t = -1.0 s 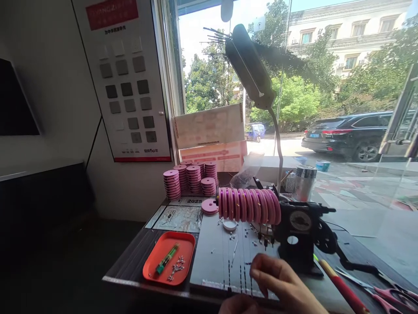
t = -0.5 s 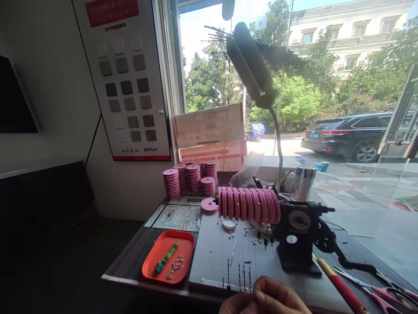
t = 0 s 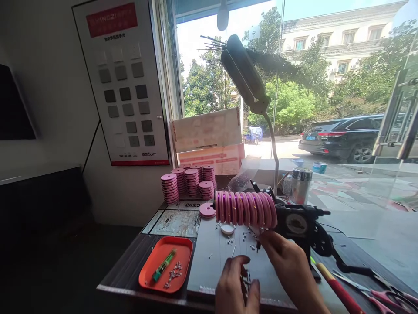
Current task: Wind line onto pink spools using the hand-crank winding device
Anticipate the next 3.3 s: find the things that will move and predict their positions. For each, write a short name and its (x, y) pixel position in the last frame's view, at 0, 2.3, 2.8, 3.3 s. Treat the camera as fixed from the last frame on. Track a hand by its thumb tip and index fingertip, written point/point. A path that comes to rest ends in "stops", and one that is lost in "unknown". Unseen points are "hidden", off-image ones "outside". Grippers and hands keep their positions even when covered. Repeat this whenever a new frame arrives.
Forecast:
fishing line with black beads: (259, 244) hidden hidden (261, 279)

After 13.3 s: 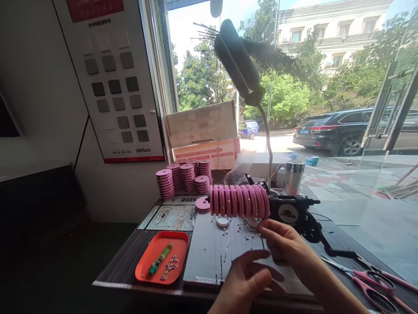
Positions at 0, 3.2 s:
left hand: (269, 258)/(272, 248) (262, 260)/(258, 252)

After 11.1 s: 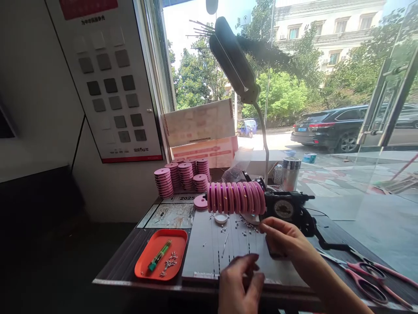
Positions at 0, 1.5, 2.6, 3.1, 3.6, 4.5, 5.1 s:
fishing line with black beads: (249, 249) hidden (246, 257) (242, 245) (239, 227) (245, 239) hidden
fishing line with black beads: hidden (240, 265) (240, 265) (239, 249) (234, 226) hidden hidden

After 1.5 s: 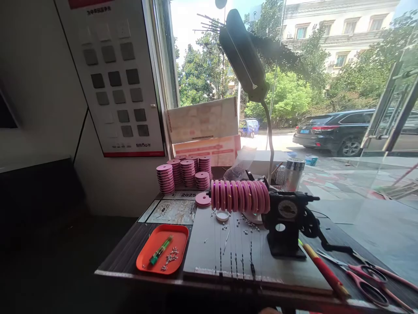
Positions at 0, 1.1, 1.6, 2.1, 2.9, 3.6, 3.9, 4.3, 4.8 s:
fishing line with black beads: hidden (249, 253) (245, 242) (242, 224) (249, 235) hidden hidden hidden hidden
fishing line with black beads: (243, 265) (243, 265) (241, 246) (236, 223) hidden hidden hidden hidden hidden

